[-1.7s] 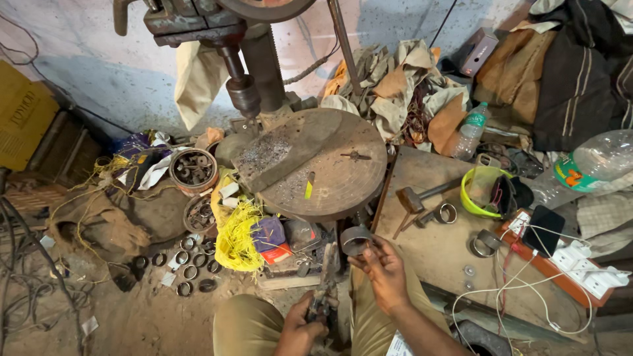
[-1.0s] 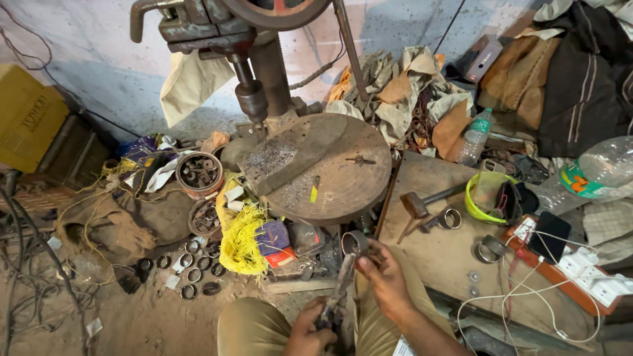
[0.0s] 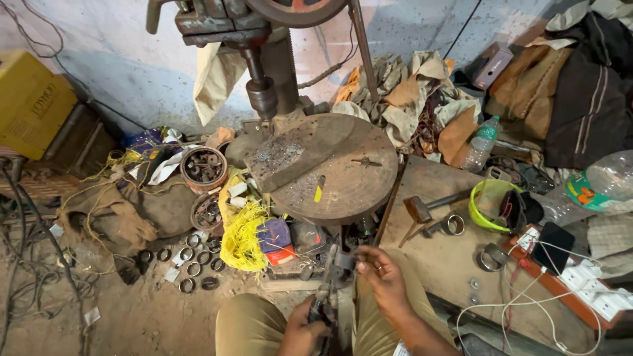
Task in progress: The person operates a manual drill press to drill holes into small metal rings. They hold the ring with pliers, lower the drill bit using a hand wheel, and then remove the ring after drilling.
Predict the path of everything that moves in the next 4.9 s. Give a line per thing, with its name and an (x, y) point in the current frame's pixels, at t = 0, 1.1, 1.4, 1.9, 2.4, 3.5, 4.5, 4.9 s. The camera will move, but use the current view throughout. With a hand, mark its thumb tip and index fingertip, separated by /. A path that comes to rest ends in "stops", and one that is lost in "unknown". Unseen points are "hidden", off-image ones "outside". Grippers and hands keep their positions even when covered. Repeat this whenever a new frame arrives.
wide metal ring: (345, 261) (348, 255) (346, 255) (346, 256) (315, 246) (320, 243) (316, 244) (309, 239)
black-handled pliers: (324, 295) (329, 297) (326, 298) (326, 292) (308, 288) stops
left hand: (325, 328)/(328, 313) (324, 327)/(334, 309) (320, 329)/(329, 311) (331, 324)/(333, 299) (321, 311)/(314, 288) (324, 306)/(320, 285) (320, 302)/(316, 285) (319, 294)/(311, 277)
right hand: (360, 266)/(361, 250) (358, 269)/(359, 251) (356, 270)/(359, 253) (353, 270)/(355, 253) (408, 229)/(415, 222) (408, 238)/(413, 229) (416, 236)/(421, 234) (414, 244)/(418, 236)

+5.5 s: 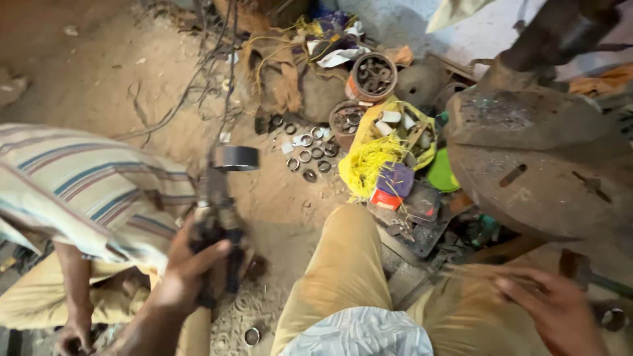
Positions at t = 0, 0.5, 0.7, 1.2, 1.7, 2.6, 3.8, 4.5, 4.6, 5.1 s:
wide metal ring: (236, 158) (130, 232) (129, 238) (229, 218) (448, 169) (515, 100) (512, 100) stops
black-handled pliers: (215, 222) (120, 302) (118, 311) (207, 276) (409, 213) (475, 138) (472, 136) stops
thin metal rods: (480, 274) (249, 323) outside hidden hidden hidden hidden hidden hidden hidden
left hand: (226, 245)/(228, 216) (134, 331)/(139, 297) (133, 337)/(137, 304) (220, 310)/(214, 275) (417, 240)/(417, 204) (490, 154)/(483, 141) (481, 154)/(479, 158) stops
right hand: (505, 279)/(500, 270) (250, 322)/(245, 316) (240, 334)/(222, 306) (402, 270)/(395, 257) (548, 304)/(534, 293) unknown

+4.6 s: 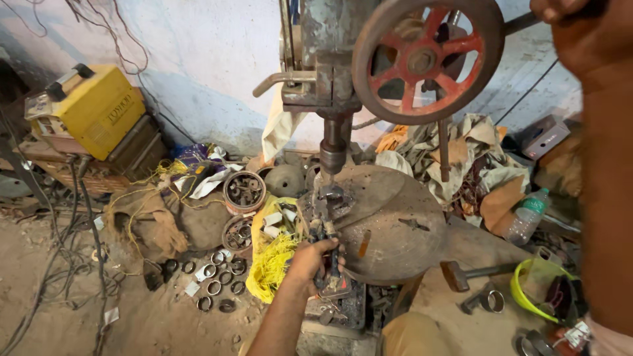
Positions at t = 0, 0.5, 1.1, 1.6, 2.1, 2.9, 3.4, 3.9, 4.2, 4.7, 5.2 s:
drill press feed lever: (526, 21) (526, 10) (527, 14) (481, 117) (479, 116) (473, 125) (478, 118) (482, 111) (473, 114) (505, 89) (524, 41)
right hand: outside/(581, 27) outside/(575, 15) outside/(574, 30) (529, 144)/(520, 174) (527, 146)/(520, 172) (529, 153)/(509, 173) (531, 155)/(516, 172) (509, 145)/(499, 161) (439, 155)/(457, 156) (501, 71)/(507, 86) outside

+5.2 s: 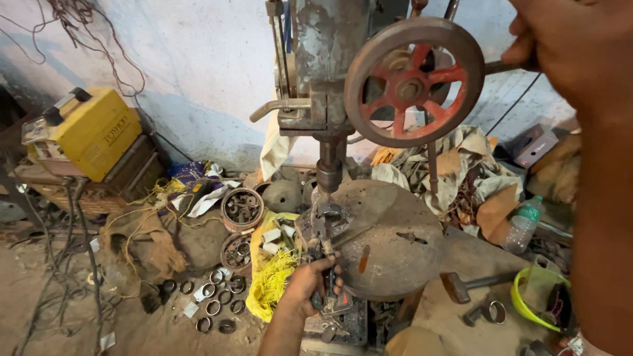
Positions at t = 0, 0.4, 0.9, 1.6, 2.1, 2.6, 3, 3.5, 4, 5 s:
drill press feed lever: (504, 66) (503, 77) (491, 106) (473, 147) (512, 77) (472, 151) (472, 148) (471, 137) (499, 85) (467, 146)
right hand: outside/(518, 27) (518, 30)/(505, 42) (522, 53)/(505, 68) (511, 157)/(500, 163) (521, 29)/(516, 58) (510, 177)/(493, 190) (502, 168)/(494, 172) (484, 153)/(481, 162) (525, 31)/(514, 49) (510, 156)/(495, 160)

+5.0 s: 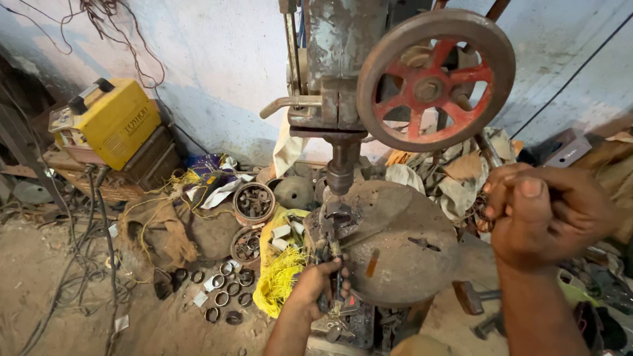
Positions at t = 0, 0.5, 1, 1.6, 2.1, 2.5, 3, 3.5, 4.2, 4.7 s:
drill press feed lever: (490, 153) (491, 148) (483, 139) (481, 131) (481, 131) (481, 131) (481, 131) (481, 131) (475, 134) (474, 133)
right hand: (539, 167)/(521, 170) (517, 167)/(503, 178) (430, 207)/(426, 182) (421, 209)/(423, 179) (437, 189)/(435, 174) (439, 187)/(440, 176) (432, 200)/(434, 180) (434, 233)/(423, 193) (417, 199)/(424, 170) (415, 194)/(425, 170)

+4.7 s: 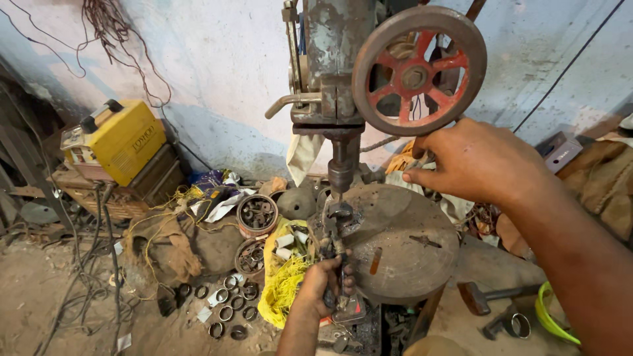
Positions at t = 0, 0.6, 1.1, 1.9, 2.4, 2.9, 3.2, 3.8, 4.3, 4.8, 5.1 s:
right hand: (411, 179)/(419, 159) (411, 178)/(424, 162) (410, 177)/(424, 162) (411, 177)/(427, 163) (412, 177)/(422, 155) (413, 178)/(437, 159) (412, 179)/(437, 161) (412, 177)/(432, 159) (407, 169)/(430, 159) stops

